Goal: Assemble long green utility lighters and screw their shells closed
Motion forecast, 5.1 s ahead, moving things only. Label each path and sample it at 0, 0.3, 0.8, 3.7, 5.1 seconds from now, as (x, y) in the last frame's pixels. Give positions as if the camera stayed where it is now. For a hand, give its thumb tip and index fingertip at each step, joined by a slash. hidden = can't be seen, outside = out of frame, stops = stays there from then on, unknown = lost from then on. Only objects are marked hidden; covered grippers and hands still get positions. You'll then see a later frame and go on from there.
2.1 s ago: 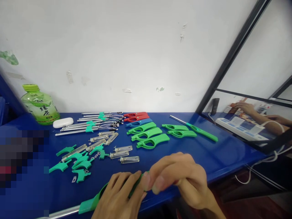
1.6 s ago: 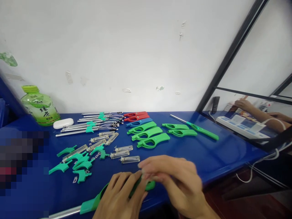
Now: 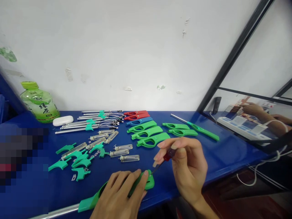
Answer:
small red-handled screwdriver: (166, 158) (164, 159) (157, 167) (160, 162) (158, 161)
right hand: (181, 147)/(176, 148) (173, 150)/(165, 147) (152, 171)/(150, 157) (158, 158)/(151, 149) (153, 163)/(147, 150)

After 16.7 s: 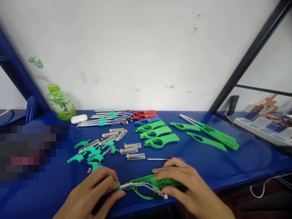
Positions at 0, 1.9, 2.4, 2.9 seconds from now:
right hand: (158, 190)/(155, 184) (160, 183)/(159, 181) (160, 181)/(161, 185) (160, 182)/(160, 186)

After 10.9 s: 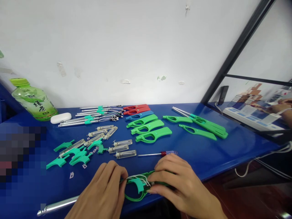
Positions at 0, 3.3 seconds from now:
left hand: (130, 180)/(130, 175) (115, 188)/(127, 178)
right hand: (149, 190)/(148, 184) (144, 174)/(142, 178)

